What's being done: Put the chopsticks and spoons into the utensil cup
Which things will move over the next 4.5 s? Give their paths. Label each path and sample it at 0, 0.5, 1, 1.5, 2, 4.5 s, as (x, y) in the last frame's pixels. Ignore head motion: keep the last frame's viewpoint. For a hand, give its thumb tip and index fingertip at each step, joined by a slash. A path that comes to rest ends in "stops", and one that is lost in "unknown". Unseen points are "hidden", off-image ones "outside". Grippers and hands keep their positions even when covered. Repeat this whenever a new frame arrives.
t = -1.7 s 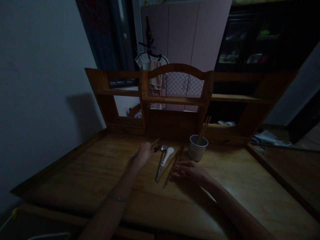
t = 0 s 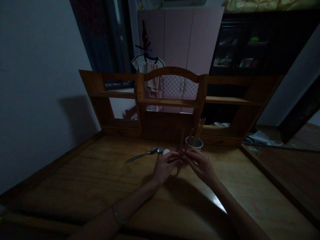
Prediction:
light wooden chopsticks: (182, 151) (184, 151) (184, 152) (191, 151) (218, 124) (206, 133)
left hand: (183, 161)/(181, 156) (185, 166)/(185, 161) (186, 166)/(186, 163) (188, 169)/(189, 165) (180, 157)/(183, 155) (175, 153)/(179, 154)
right hand: (185, 158)/(181, 157) (185, 157)/(184, 160) (186, 158)/(185, 162) (191, 156)/(189, 154) (225, 118)/(224, 119) (230, 131)/(237, 125)

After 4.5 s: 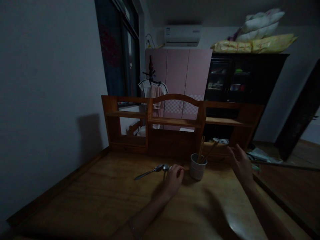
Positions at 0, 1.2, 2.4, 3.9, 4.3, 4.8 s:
dark wooden chopsticks: hidden (177, 175) (194, 173) hidden hidden hidden
left hand: (182, 170)/(186, 171) (173, 185)/(173, 181) (185, 182)/(189, 182) (178, 187)/(188, 183) (178, 186)/(189, 181) (182, 186)/(188, 183)
right hand: (229, 150)/(234, 144) (186, 184)/(190, 192) (194, 177)/(192, 174) (193, 188)/(188, 177) stops

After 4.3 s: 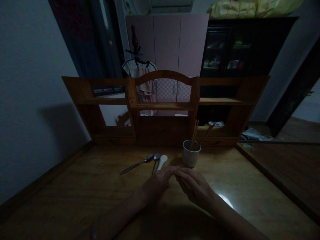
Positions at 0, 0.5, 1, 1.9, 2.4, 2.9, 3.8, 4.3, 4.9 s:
dark wooden chopsticks: hidden hidden hidden hidden hidden hidden (195, 153) (187, 160) (208, 139)
left hand: (168, 178)/(180, 171) (172, 178)/(179, 175) (171, 178)/(179, 174) (170, 178)/(178, 173) (170, 177)/(179, 173) (169, 177)/(179, 173) (178, 179)/(181, 177) (180, 185)/(181, 183) (176, 175)/(179, 180)
right hand: (183, 182)/(175, 171) (182, 181)/(175, 171) (183, 181)/(175, 172) (184, 181)/(174, 171) (184, 182)/(174, 172) (184, 181)/(174, 172) (195, 159)/(193, 157) (186, 167)/(183, 160) (216, 138)/(215, 141)

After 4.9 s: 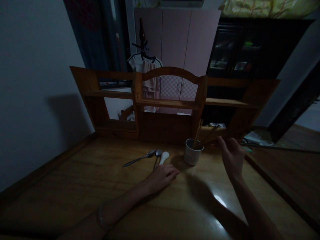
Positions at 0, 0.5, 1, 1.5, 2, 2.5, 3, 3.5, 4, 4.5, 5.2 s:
left hand: (178, 172)/(181, 176) (178, 173)/(179, 178) (178, 173)/(178, 178) (178, 173)/(178, 179) (178, 174)/(177, 180) (178, 174)/(178, 179) (178, 174)/(179, 178) (178, 175)/(178, 179) (178, 174)/(178, 179) (171, 162)/(173, 165) (149, 154)/(148, 150)
right hand: (221, 139)/(220, 142) (206, 142)/(209, 149) (205, 144)/(210, 153) (203, 145)/(203, 145) (203, 145)/(205, 146) (202, 146)/(205, 146) (200, 147)/(201, 143) (201, 147)/(201, 142) (202, 147)/(202, 142) (209, 146)/(212, 142) (189, 171)/(185, 168)

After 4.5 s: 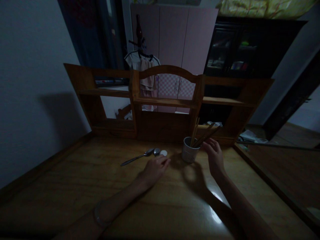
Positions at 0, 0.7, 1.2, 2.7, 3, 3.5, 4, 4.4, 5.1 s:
metal spoon with oval bowl: (138, 157) (139, 158) (143, 156) (190, 134) hidden hidden hidden hidden (186, 135)
left hand: (169, 160)/(171, 163) (147, 153)/(146, 149) (147, 153)/(147, 153) (190, 128)/(183, 132) (186, 134)/(182, 134) (191, 131)/(187, 132) (189, 136)/(182, 135) (186, 134)/(183, 133) (187, 133)/(186, 130)
right hand: (206, 144)/(208, 139) (186, 168)/(183, 165) (182, 168)/(185, 177) (180, 171)/(184, 178) stops

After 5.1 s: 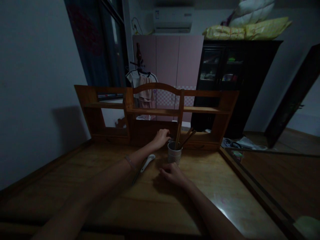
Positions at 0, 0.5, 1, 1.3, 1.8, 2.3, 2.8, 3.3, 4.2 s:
white ceramic spoon: (149, 161) (149, 161) (149, 158) (153, 156) (159, 159) (172, 127) (170, 141) (168, 144) (168, 144)
metal spoon with round bowl: (138, 175) (138, 175) (138, 175) (138, 175) (138, 175) (138, 175) (138, 175) (138, 170) (150, 155)
left hand: (170, 138)/(170, 135) (156, 144)/(153, 145) (149, 161)/(150, 156) (152, 159)/(153, 152) (154, 163)/(155, 160) (149, 151)/(152, 155) (144, 153)/(145, 151) (144, 156)/(144, 153) (154, 158)/(154, 164)
right hand: (161, 170)/(166, 177) (161, 170)/(165, 177) (162, 167)/(158, 166) (160, 165)/(160, 154) (162, 158)/(165, 163) (179, 122)/(181, 128) (172, 136)/(174, 142) (169, 140)/(172, 148) (154, 156)/(150, 148)

